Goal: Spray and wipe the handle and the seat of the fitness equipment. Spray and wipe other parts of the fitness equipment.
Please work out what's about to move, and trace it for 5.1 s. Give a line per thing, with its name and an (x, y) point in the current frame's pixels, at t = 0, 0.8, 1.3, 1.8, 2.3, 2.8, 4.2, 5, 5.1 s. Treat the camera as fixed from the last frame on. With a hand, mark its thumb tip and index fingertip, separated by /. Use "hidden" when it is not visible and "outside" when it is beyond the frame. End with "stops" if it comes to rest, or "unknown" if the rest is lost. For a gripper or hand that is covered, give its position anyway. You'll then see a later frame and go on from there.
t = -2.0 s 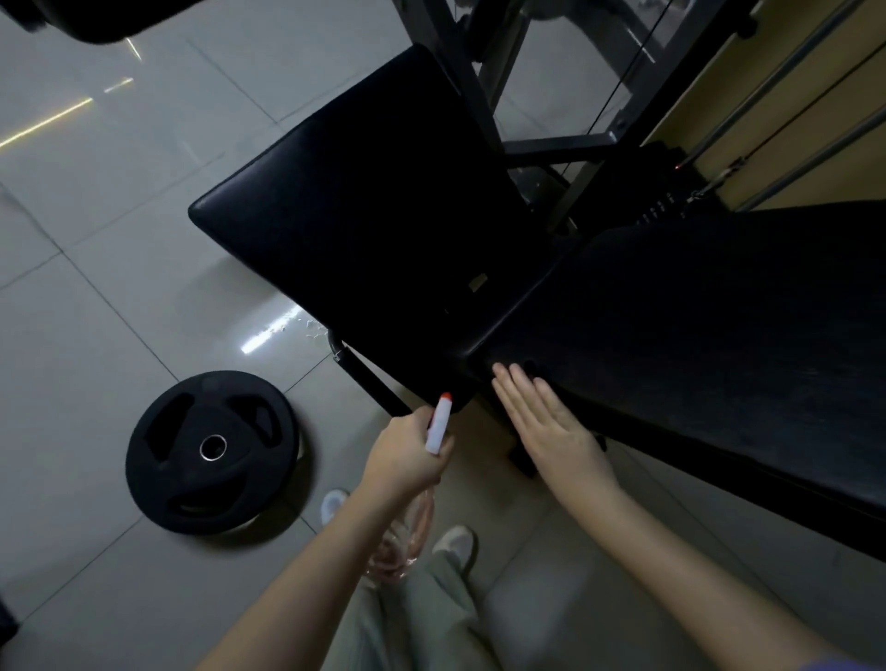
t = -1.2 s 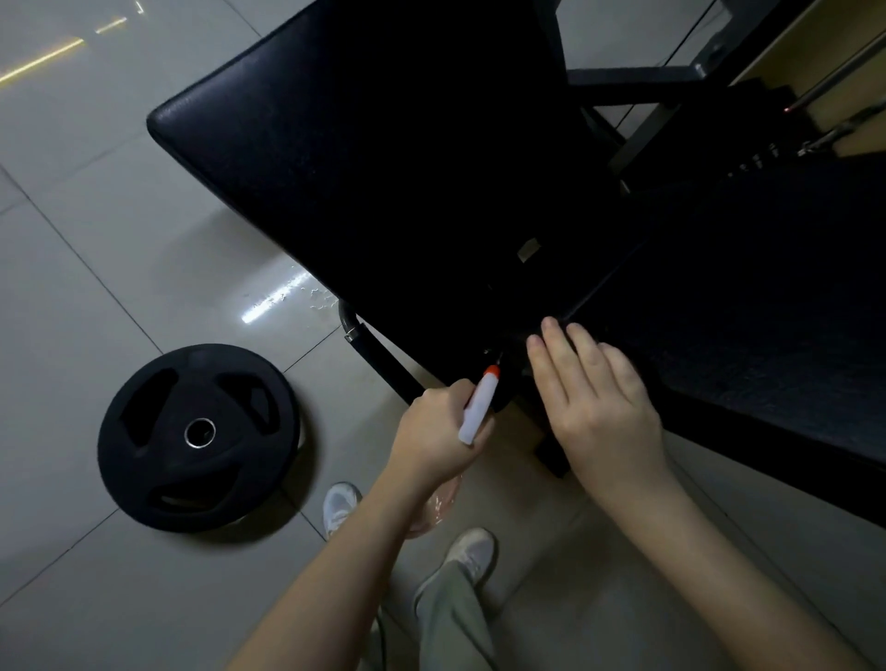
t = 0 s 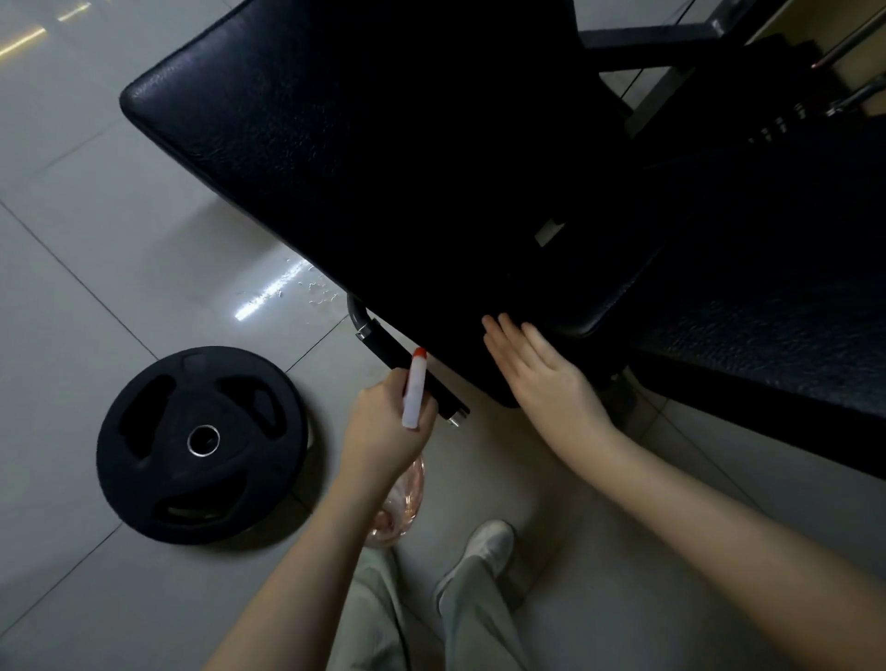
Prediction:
pink spray bottle with white nozzle: (401, 470) (377, 484) (364, 540) outside hidden hidden hidden hidden hidden
dark cleaning cloth: (529, 339) (507, 330) (568, 323) (624, 334) (495, 23) hidden hidden hidden hidden
left hand: (431, 391)/(418, 407) (417, 400)/(401, 412) (406, 437)/(388, 439) (431, 541)/(434, 511) unknown
right hand: (522, 370)/(486, 327) (510, 358)/(473, 315) (558, 369)/(524, 302) (625, 350)/(638, 266) outside unknown

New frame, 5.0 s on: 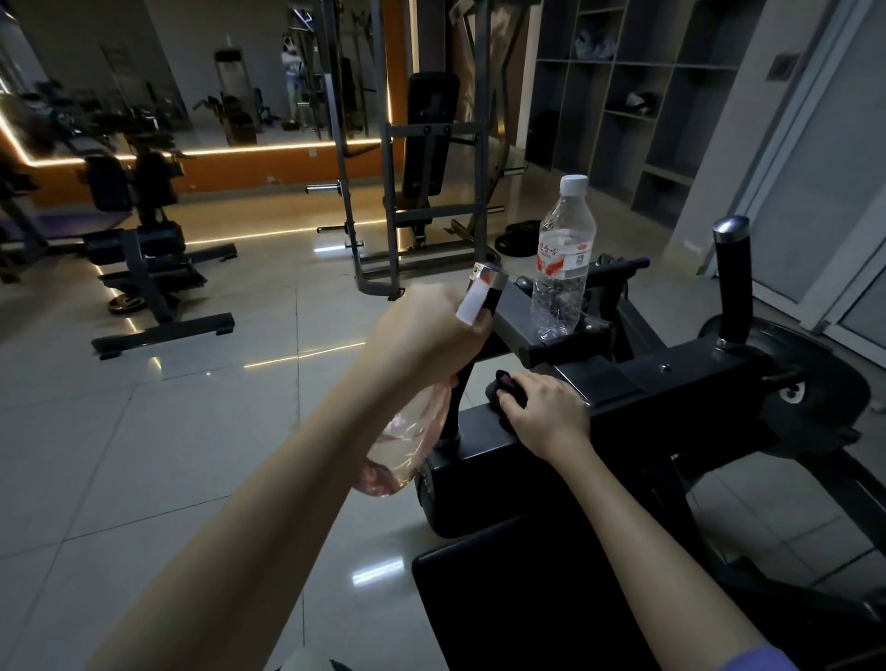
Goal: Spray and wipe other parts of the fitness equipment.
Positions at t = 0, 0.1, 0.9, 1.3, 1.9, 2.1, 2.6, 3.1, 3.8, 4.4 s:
pink spray bottle with white nozzle: (415, 418) (412, 441) (398, 544) (391, 564) (383, 541) (379, 541) (373, 545) (361, 552) (347, 553) (340, 553)
dark cleaning cloth: (505, 392) (505, 391) (507, 391) (508, 391) (514, 313) (479, 267) (477, 279) (482, 306) (450, 377) (439, 429)
left hand: (489, 301)/(466, 338) (482, 316)/(459, 361) (458, 418)/(451, 398) (444, 443)/(432, 452) (430, 419)/(420, 446) (427, 416)/(415, 447) (415, 415)/(407, 446) (389, 432)/(387, 450) (376, 432)/(368, 460) (366, 438)/(364, 456)
right hand: (502, 387)/(510, 384) (503, 387)/(509, 384) (496, 392)/(509, 381) (498, 389)/(510, 380) (520, 290)/(515, 297) (465, 256)/(463, 248) (471, 298)/(457, 281) (449, 344)/(445, 346) (431, 382)/(423, 395) (420, 445)/(411, 461)

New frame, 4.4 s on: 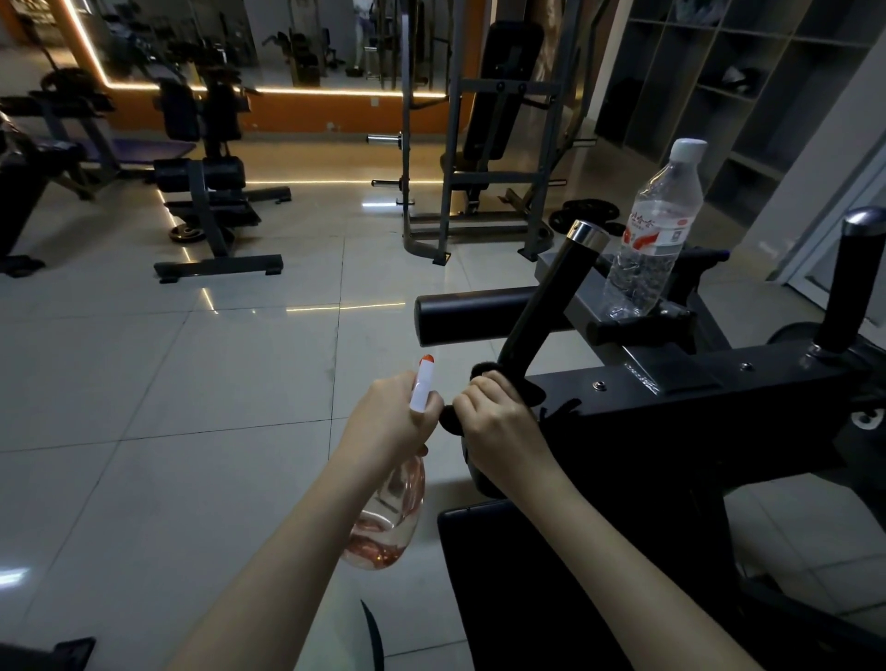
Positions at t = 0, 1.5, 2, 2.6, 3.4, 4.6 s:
pink spray bottle with white nozzle: (392, 491) (398, 492) (404, 505) (419, 508) (413, 501) (401, 492)
dark cleaning cloth: (501, 390) (571, 314) (539, 370) (536, 411) (570, 283) (575, 368)
left hand: (427, 387)/(423, 404) (446, 388)/(432, 411) (451, 401)/(436, 426) (463, 405)/(449, 431) (456, 395)/(444, 421) (437, 397)/(423, 420)
right hand: (481, 403)/(468, 417) (567, 309)/(582, 274) (533, 377)/(533, 347) (535, 405)/(528, 390) (562, 277)/(603, 264) (586, 348)/(574, 340)

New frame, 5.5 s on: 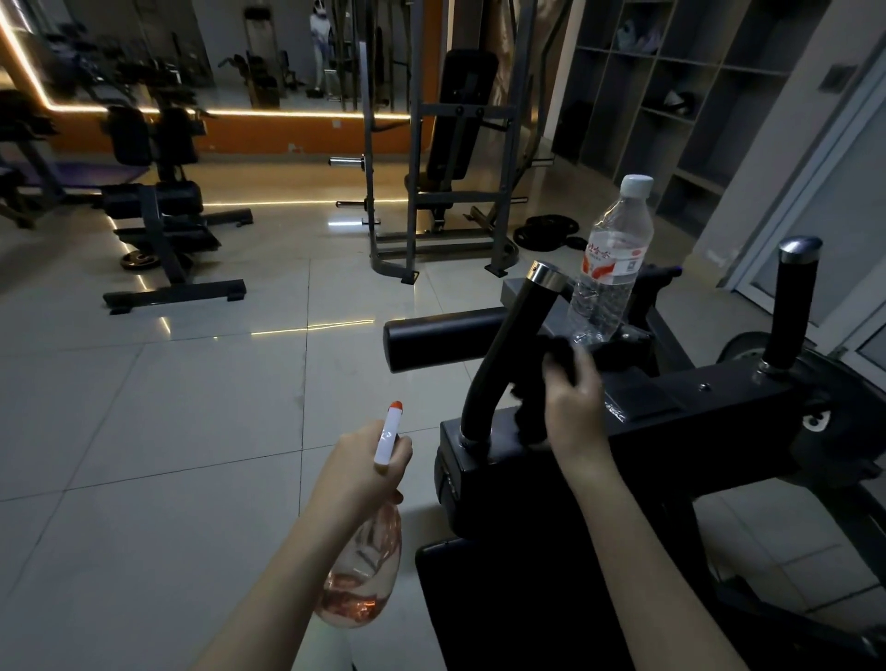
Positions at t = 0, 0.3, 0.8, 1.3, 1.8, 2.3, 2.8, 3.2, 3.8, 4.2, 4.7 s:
pink spray bottle with white nozzle: (365, 546) (360, 550) (355, 552) (355, 548) (355, 550) (387, 563) (470, 555) (586, 504) (697, 420) (740, 378) (709, 369)
dark cleaning cloth: (545, 374) (516, 281) (500, 350) (492, 438) (514, 352) (497, 432) (654, 416) (767, 400) (754, 389) (766, 383) (785, 389)
left hand: (399, 437)/(383, 464) (393, 442)/(379, 471) (391, 440)/(378, 469) (389, 431)/(380, 462) (393, 433)/(380, 458) (431, 444)/(420, 468) (541, 434)/(514, 456) (658, 407)/(632, 418) (766, 346)/(746, 358) (798, 298)/(777, 314) (777, 303)/(773, 315)
right hand: (543, 356)/(536, 337) (514, 273)/(517, 262) (459, 374)/(466, 386) (487, 423)/(478, 424) (505, 355)/(541, 325) (515, 450)/(498, 403) (652, 406)/(668, 391) (765, 387)/(788, 373) (744, 388)/(772, 368) (752, 385)/(780, 371) (779, 388)/(800, 374)

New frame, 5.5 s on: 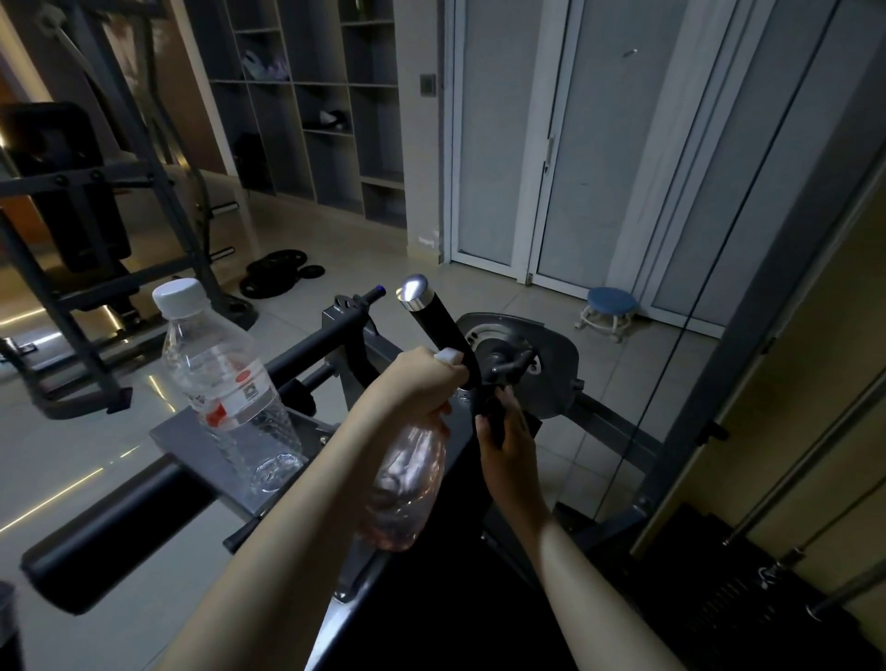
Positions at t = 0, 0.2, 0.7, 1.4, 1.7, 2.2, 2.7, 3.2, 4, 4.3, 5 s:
pink spray bottle with white nozzle: (411, 468) (414, 465) (418, 458) (387, 470) (365, 472) (368, 473) (370, 473) (371, 474) (365, 480) stops
dark cleaning cloth: (489, 408) (491, 410) (492, 415) (504, 347) (447, 332) (461, 348) (483, 349) (485, 366) (425, 304) (456, 325) (405, 310)
left hand: (451, 379)/(449, 391) (458, 372)/(456, 393) (464, 346)/(448, 372) (412, 347)/(392, 380) (383, 354)/(371, 371) (389, 350)/(364, 378) (390, 357)/(367, 376) (385, 345)/(367, 379) (377, 352)/(369, 381) (380, 351)/(361, 387) (369, 359)/(359, 384)
right hand: (480, 415)/(495, 387) (481, 416)/(499, 389) (487, 420)/(504, 393) (506, 331)/(516, 311) (450, 304)/(468, 294) (459, 340)/(456, 330) (487, 345)/(483, 325) (490, 361)/(485, 348) (420, 310)/(435, 266) (463, 374)/(457, 337) (384, 291)/(387, 292)

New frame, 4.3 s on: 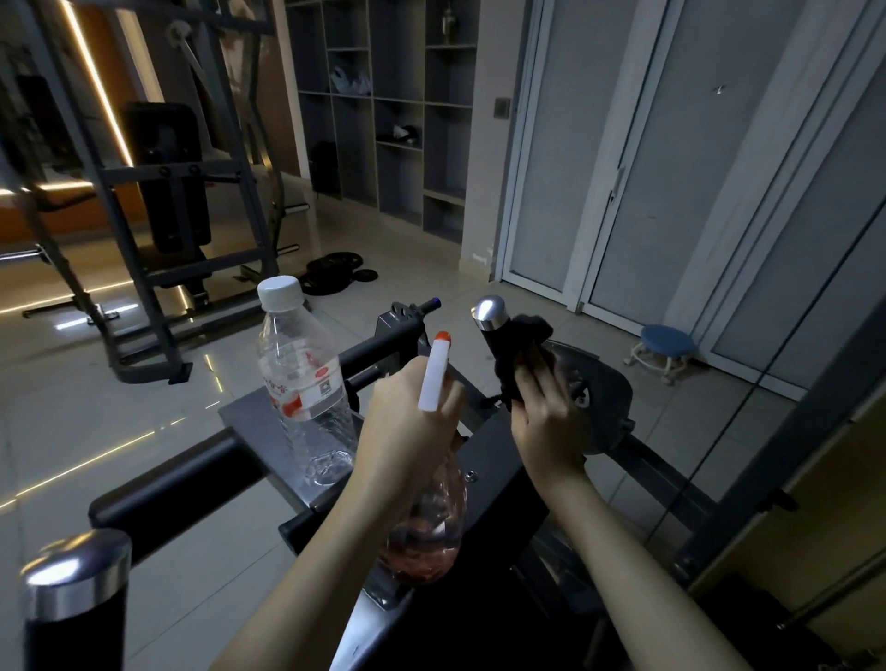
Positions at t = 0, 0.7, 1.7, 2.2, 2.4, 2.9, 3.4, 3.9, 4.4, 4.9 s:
pink spray bottle with white nozzle: (429, 491) (425, 490) (420, 490) (419, 492) (420, 489) (418, 494) (415, 493) (417, 494) (413, 497) (411, 498)
dark cleaning cloth: (521, 349) (475, 328) (491, 387) (505, 425) (555, 400) (535, 422) (496, 351) (527, 386) (496, 429) (563, 418)
left hand: (454, 367)/(429, 399) (441, 373)/(427, 395) (439, 375)/(424, 395) (440, 372)/(428, 397) (440, 371)/(424, 400) (435, 372)/(418, 407) (434, 377)/(423, 400) (433, 383)/(427, 402) (430, 392)/(419, 406) (432, 387)/(415, 414)
right hand: (521, 399)/(520, 361) (458, 307)/(460, 308) (507, 424)/(496, 431) (518, 396)/(518, 394) (558, 387)/(575, 382) (542, 423)/(535, 413) (493, 367)/(469, 344) (505, 403)/(499, 399) (495, 435)/(487, 418) (567, 413)/(573, 416)

